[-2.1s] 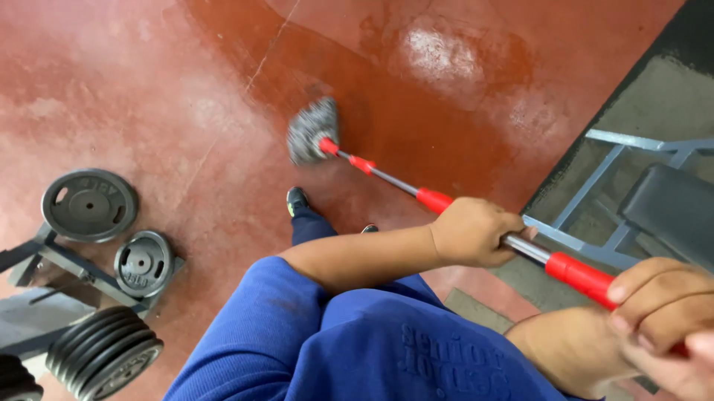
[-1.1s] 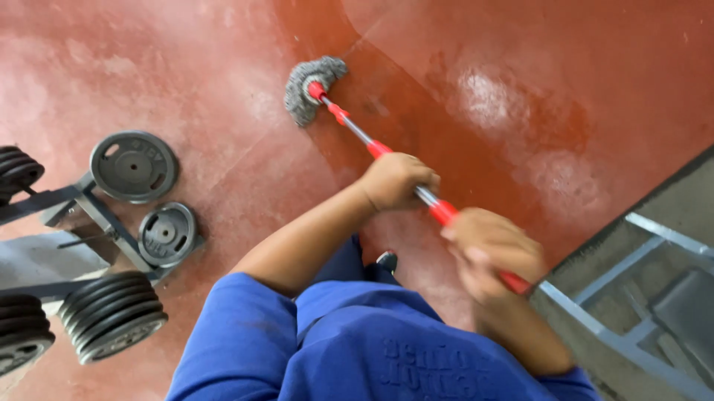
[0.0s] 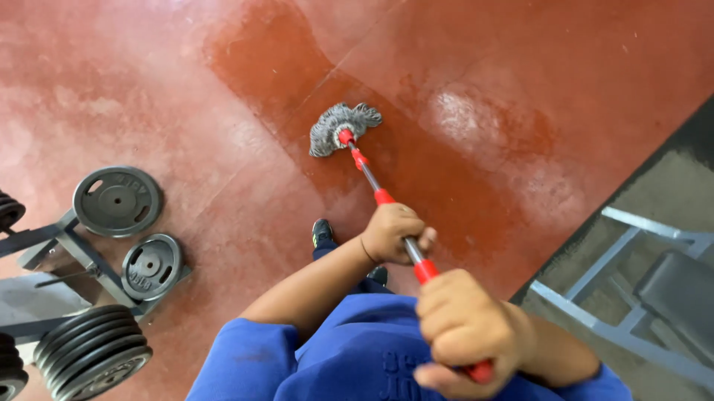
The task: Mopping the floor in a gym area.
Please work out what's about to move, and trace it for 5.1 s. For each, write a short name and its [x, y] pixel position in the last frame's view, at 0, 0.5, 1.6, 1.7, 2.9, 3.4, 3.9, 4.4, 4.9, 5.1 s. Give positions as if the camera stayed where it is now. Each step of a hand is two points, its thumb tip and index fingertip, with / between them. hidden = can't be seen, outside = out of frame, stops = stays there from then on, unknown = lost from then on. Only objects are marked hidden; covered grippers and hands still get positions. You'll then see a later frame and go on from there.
red-handled mop with gray string head: [383, 196] [368, 108] [322, 172] [308, 223] [416, 97] [402, 86] [287, 118] [212, 58] outside outside
left hand: [429, 231]/[411, 243] [395, 134]/[386, 145] [346, 217]/[328, 217] [332, 261]/[312, 267] [381, 148]/[393, 148] [366, 147]/[366, 142] [241, 200]/[247, 190] [160, 87]/[172, 89] outside outside
right hand: [420, 368]/[458, 366] [374, 179]/[389, 203] [263, 246]/[275, 268] [225, 306]/[240, 337] [355, 135]/[361, 138] [336, 99]/[339, 105] [199, 113]/[203, 111] outside outside outside

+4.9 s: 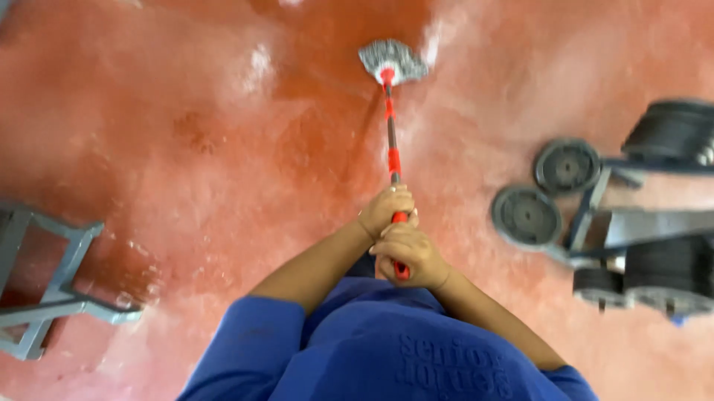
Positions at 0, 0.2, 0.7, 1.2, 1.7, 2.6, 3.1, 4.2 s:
red-handled mop with gray string head: [394, 159] [379, 163] [356, 185] [353, 172] [330, 204] [338, 264] [333, 291] [325, 222]
left hand: [418, 221]/[407, 223] [411, 224]/[398, 221] [396, 247]/[391, 240] [390, 224]/[383, 220] [397, 246]/[380, 247] [375, 289]/[361, 291] [370, 316]/[357, 315] [362, 253]/[356, 257]
right hand: [380, 257]/[373, 255] [377, 247]/[372, 241] [360, 268]/[354, 263] [345, 248]/[338, 241] [365, 288]/[367, 288] [324, 399]/[319, 378] outside/[333, 398] [329, 326]/[324, 313]

